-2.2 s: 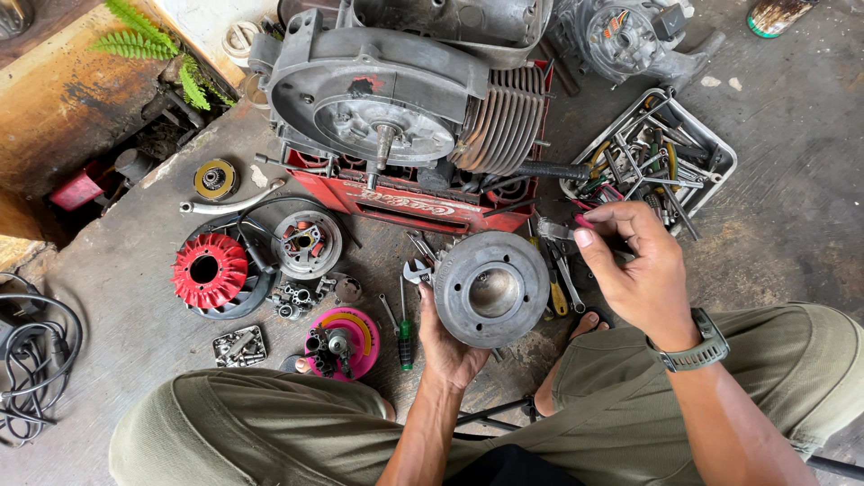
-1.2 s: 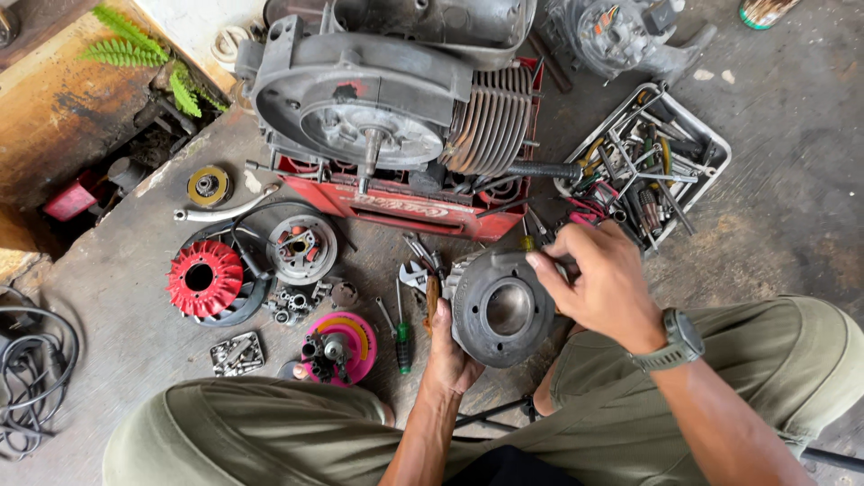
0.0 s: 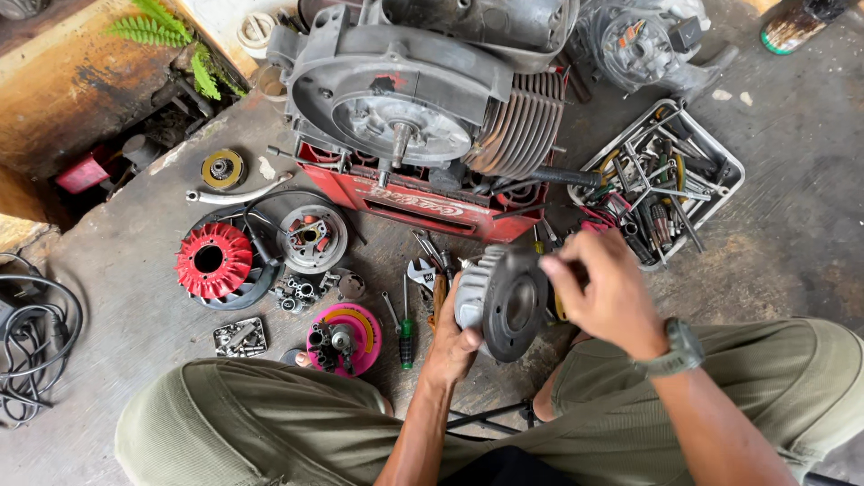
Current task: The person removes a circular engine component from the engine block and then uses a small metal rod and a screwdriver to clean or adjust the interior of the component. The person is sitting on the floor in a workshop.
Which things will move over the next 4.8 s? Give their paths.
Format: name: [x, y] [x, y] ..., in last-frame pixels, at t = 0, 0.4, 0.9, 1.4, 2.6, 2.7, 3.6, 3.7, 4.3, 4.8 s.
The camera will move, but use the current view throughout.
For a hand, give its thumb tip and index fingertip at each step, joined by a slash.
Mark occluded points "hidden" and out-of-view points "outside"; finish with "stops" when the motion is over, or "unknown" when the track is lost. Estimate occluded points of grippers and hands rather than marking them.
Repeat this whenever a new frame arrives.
round finned metal cylinder head: [504, 302] [512, 307] [484, 295] [520, 315] [503, 304] [498, 303] [487, 305] [483, 308] [479, 300] [490, 308]
flat metal scraper blade: [541, 262] [568, 246] [555, 269] [560, 266] [550, 252] [518, 282] [585, 235] [584, 235] [563, 243] [522, 280]
left hand: [494, 345]/[483, 271] [455, 321]/[498, 292] [426, 324]/[469, 293] [490, 356]/[492, 287] [478, 345]/[475, 276] [483, 340]/[483, 279] [427, 317]/[451, 270] [419, 310]/[450, 267] [401, 302]/[458, 280] [445, 307]/[459, 281]
right hand: [550, 270]/[564, 267] [584, 251]/[597, 248] [570, 269]/[578, 268] [576, 272]/[590, 271] [562, 265]/[577, 266] [520, 294]/[538, 297] [604, 240]/[611, 242] [601, 239]/[602, 242] [575, 255]/[573, 240] [513, 287]/[521, 300]

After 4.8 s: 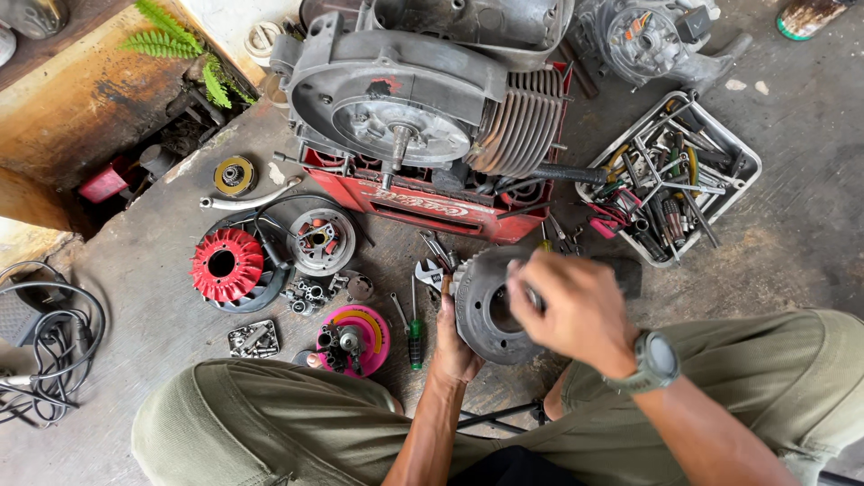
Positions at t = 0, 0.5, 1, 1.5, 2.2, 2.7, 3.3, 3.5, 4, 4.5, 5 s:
round finned metal cylinder head: [495, 306] [503, 306] [512, 310] [511, 314] [515, 303] [503, 305] [518, 309] [510, 310] [500, 310] [513, 307] [497, 298]
flat metal scraper blade: [522, 278] [535, 263] [540, 251] [528, 269] [554, 240] [526, 282] [530, 254] [521, 280] [511, 310] [522, 274] [507, 300]
left hand: [450, 307]/[464, 280] [456, 306]/[494, 286] [450, 305]/[496, 288] [463, 308]/[502, 294] [456, 302]/[493, 276] [456, 291]/[499, 278] [463, 291]/[506, 286] [464, 289]/[506, 283] [449, 289]/[495, 279] [458, 287]/[492, 275] [445, 290]/[494, 274]
right hand: [513, 285]/[521, 298] [525, 266]/[531, 279] [542, 264]/[552, 272] [525, 282]/[533, 293] [569, 249]/[560, 240] [513, 292]/[516, 296] [535, 267]/[539, 273] [520, 293]/[524, 299] [504, 319]/[513, 325] [528, 284]/[536, 292] [507, 313]/[521, 322]

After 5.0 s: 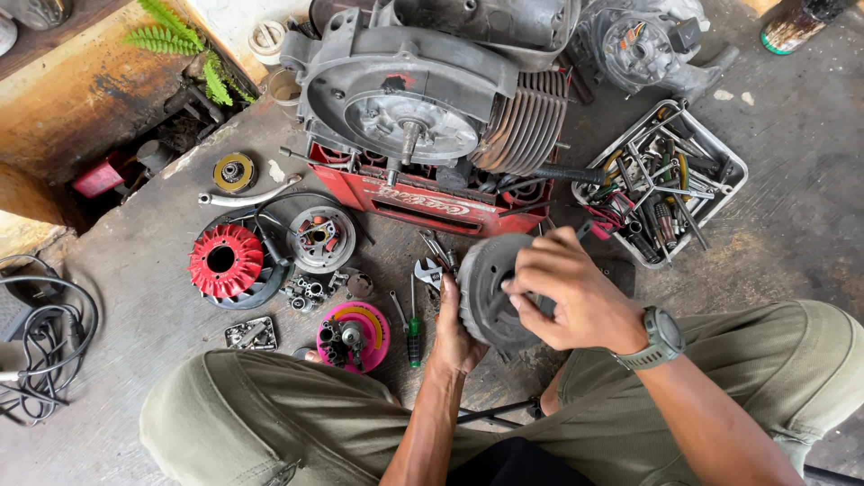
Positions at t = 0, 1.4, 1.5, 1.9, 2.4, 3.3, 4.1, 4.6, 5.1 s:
round finned metal cylinder head: [499, 293] [470, 288] [469, 289] [466, 289] [459, 279] [448, 272] [430, 270] [441, 263] [456, 265]
flat metal scraper blade: [514, 290] [518, 272] [511, 274] [512, 269] [498, 294] [504, 278] [495, 277] [489, 283] [509, 262]
left hand: [449, 285]/[496, 271] [394, 297]/[446, 268] [394, 297]/[448, 266] [394, 296]/[451, 265] [399, 297]/[428, 271] [381, 311]/[417, 272] [372, 296]/[412, 257] [388, 289]/[427, 258] [393, 280]/[442, 256]
right hand: [514, 303]/[528, 311] [534, 286]/[522, 279] [532, 291]/[520, 282] [538, 289]/[519, 283] [515, 314]/[520, 329] [521, 294]/[526, 307] [513, 289]/[520, 306] [505, 301]/[509, 317] [522, 281]/[526, 288]

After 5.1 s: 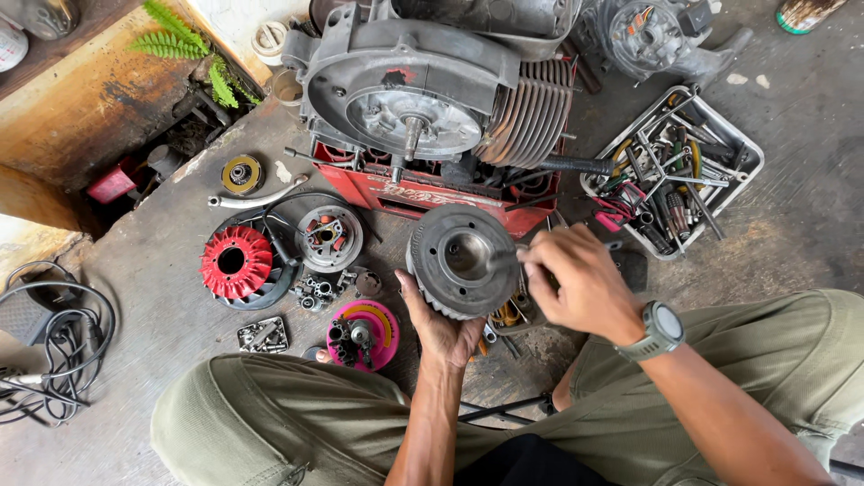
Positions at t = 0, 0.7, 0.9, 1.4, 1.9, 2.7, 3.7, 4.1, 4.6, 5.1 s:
round finned metal cylinder head: [463, 261] [470, 260] [474, 261] [482, 265] [472, 267] [468, 263] [468, 265] [474, 268] [483, 270] [491, 278]
flat metal scraper blade: [516, 257] [522, 269] [528, 275] [539, 282] [522, 308] [531, 294] [486, 312] [488, 316] [489, 322] [530, 261]
left hand: [399, 277]/[449, 251] [411, 276]/[464, 255] [415, 271]/[473, 256] [424, 276]/[472, 262] [408, 287]/[454, 260] [409, 291]/[453, 262] [397, 288]/[450, 254] [409, 290]/[455, 258] [423, 293]/[463, 262] [473, 314]/[481, 253]
right hand: [530, 275]/[534, 283] [536, 276]/[545, 288] [536, 286]/[544, 297] [556, 288]/[560, 287] [540, 317]/[538, 329] [548, 300]/[557, 315] [498, 325]/[517, 342] [499, 334]/[515, 340] [499, 341]/[510, 342] [541, 279]/[544, 270]

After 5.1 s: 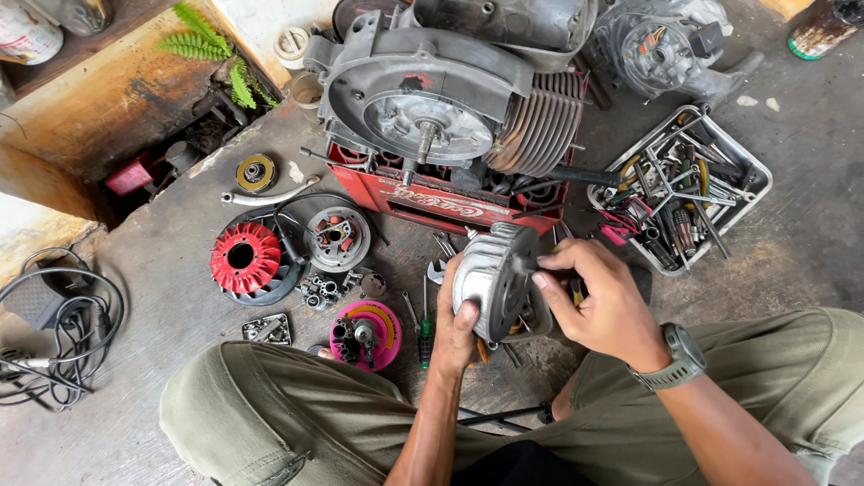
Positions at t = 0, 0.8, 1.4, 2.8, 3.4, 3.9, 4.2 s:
round finned metal cylinder head: [494, 281] [508, 291] [503, 291] [516, 299] stops
flat metal scraper blade: [533, 266] [545, 262] [513, 305] [537, 270] [548, 247] [557, 241] [593, 235]
left hand: [475, 314]/[485, 256] [489, 285]/[485, 246] [489, 278]/[508, 258] [485, 290]/[496, 270] [481, 286]/[481, 262] [480, 293]/[483, 262] [470, 296]/[481, 258]
right hand: [543, 284]/[546, 275] [546, 276]/[561, 285] [511, 323]/[527, 336] [539, 283]/[553, 292] [553, 259]/[564, 266] [565, 256]/[576, 266] [602, 249]/[604, 246]

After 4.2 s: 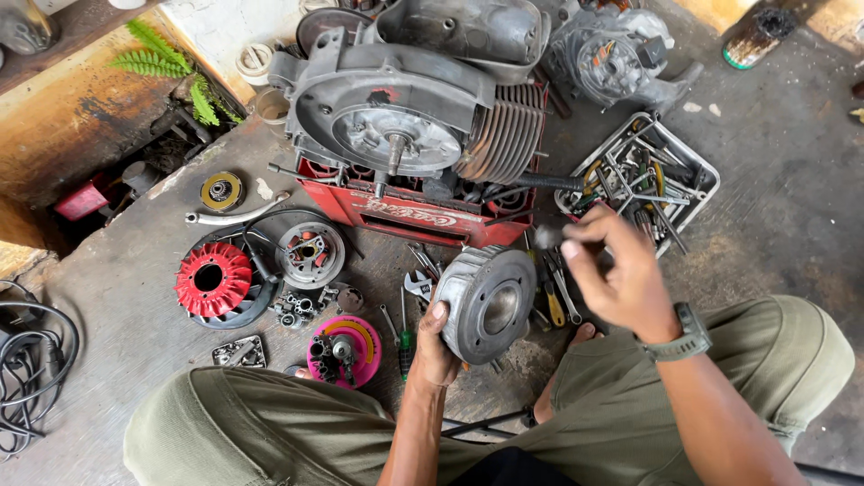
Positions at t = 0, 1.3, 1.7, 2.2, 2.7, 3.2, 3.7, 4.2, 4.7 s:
round finned metal cylinder head: [487, 305] [477, 300] [480, 301] [484, 298] [479, 300] [476, 297] [478, 301] [480, 297] [476, 288]
flat metal scraper blade: [559, 238] [504, 273] [502, 280] [523, 246] [506, 255] [511, 248] [482, 282] [489, 265] [466, 317]
left hand: [446, 304]/[454, 266] [442, 308]/[448, 273] [446, 313]/[466, 280] [445, 309]/[467, 275] [435, 298]/[466, 273] [429, 296]/[463, 277] [437, 292]/[470, 276] [443, 294]/[471, 284] [421, 287]/[468, 274]
right hand: [568, 251]/[570, 248] [510, 291]/[516, 299] [513, 296]/[511, 305] [534, 257]/[535, 256] [516, 271]/[518, 273] [524, 263]/[524, 265] [492, 296]/[495, 302] [497, 277]/[503, 289] [476, 327]/[485, 344]

